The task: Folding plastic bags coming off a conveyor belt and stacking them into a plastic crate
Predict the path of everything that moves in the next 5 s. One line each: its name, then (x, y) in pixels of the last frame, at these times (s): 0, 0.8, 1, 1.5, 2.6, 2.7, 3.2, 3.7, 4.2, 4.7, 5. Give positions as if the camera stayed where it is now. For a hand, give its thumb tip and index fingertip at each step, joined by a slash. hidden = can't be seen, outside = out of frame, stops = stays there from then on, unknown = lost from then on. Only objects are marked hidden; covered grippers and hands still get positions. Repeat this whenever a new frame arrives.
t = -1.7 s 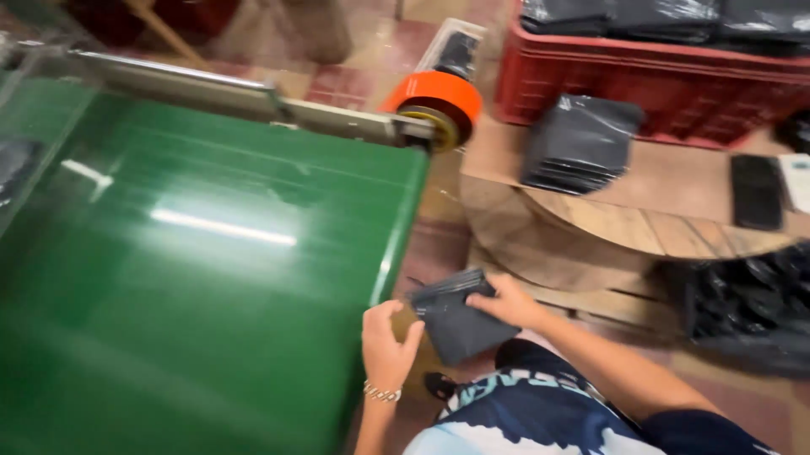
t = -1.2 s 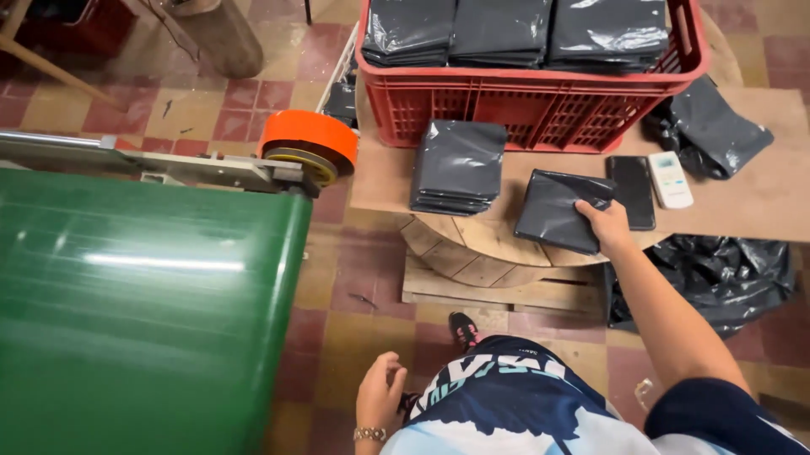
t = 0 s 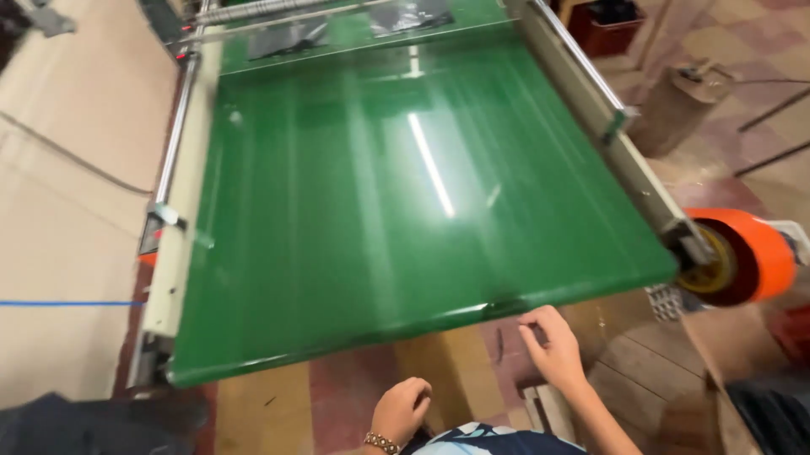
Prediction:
black plastic bag: (409, 15) (409, 15) (409, 15) (409, 15) (409, 15) (409, 15) (409, 15) (409, 15) (409, 15) (476, 195) (475, 201)
left hand: (425, 399)/(426, 399) (388, 337)/(391, 337) (395, 325)/(399, 325) (423, 296)/(426, 296) (436, 302)/(439, 300) (435, 301)/(438, 302) (432, 300)/(431, 300) (443, 332)/(441, 313) (457, 332)/(459, 288) (463, 300)/(460, 299) (449, 302)/(444, 308)
right hand: (525, 326)/(521, 326) (467, 302)/(465, 294) (469, 282)/(465, 275) (500, 263)/(497, 258) (513, 264)/(509, 262) (514, 265)/(510, 264) (517, 268)/(514, 262) (539, 269)/(551, 264) (547, 273)/(584, 265) (558, 261)/(576, 248) (583, 253)/(563, 254)

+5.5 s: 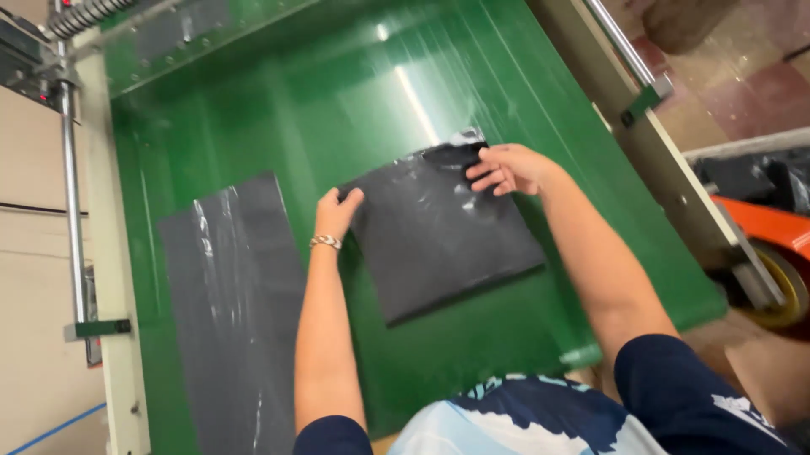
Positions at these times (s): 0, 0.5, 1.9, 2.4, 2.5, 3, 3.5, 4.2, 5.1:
black plastic bag: (440, 230) (450, 225) (445, 257) (457, 259) (468, 267) (483, 253) (476, 253) stops
black plastic bag: (238, 316) (238, 316) (238, 316) (238, 316) (238, 316) (238, 316) (238, 316) (246, 316) (284, 245)
left hand: (359, 193)/(350, 200) (381, 198)/(366, 190) (448, 275)/(419, 241) (433, 325)/(434, 302) (465, 315)/(454, 320) (454, 242)/(437, 243) (362, 402)/(310, 373) outside/(230, 446) (182, 214)/(163, 209)
right hand: (476, 150)/(474, 159) (458, 167)/(467, 135) (463, 259)/(461, 215) (448, 324)/(429, 301) (460, 338)/(449, 329) (513, 269)/(503, 261) (417, 396)/(389, 367) outside/(305, 432) (265, 192)/(265, 165)

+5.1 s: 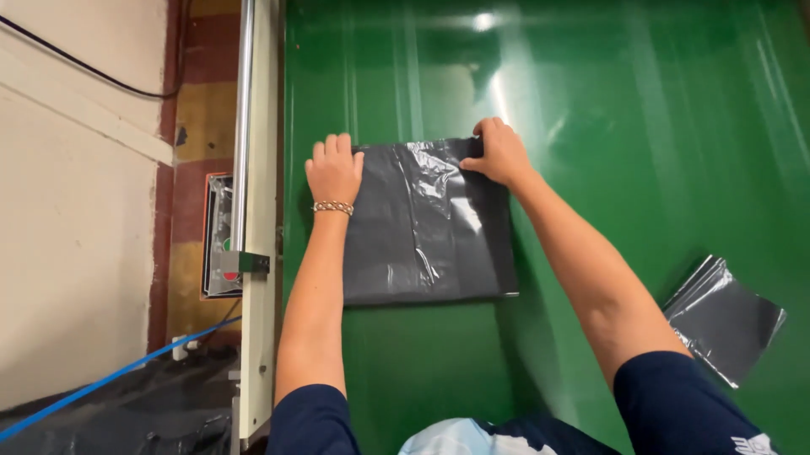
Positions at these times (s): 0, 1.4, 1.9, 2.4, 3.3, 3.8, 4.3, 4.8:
black plastic bag: (721, 321) (721, 321) (721, 321) (721, 321) (714, 323) (711, 327) outside outside
black plastic bag: (428, 222) (428, 266) (463, 329) (469, 302) (689, 306) (684, 311) outside outside
left hand: (361, 156)/(346, 144) (375, 309)/(369, 312) (429, 299)/(439, 339) (452, 290)/(433, 281) (705, 294)/(682, 284) (688, 291)/(670, 275) outside outside
right hand: (464, 163)/(477, 133) (428, 337)/(410, 297) (475, 400)/(453, 387) (490, 320)/(480, 315) (751, 328)/(787, 308) (763, 342)/(809, 316) outside outside

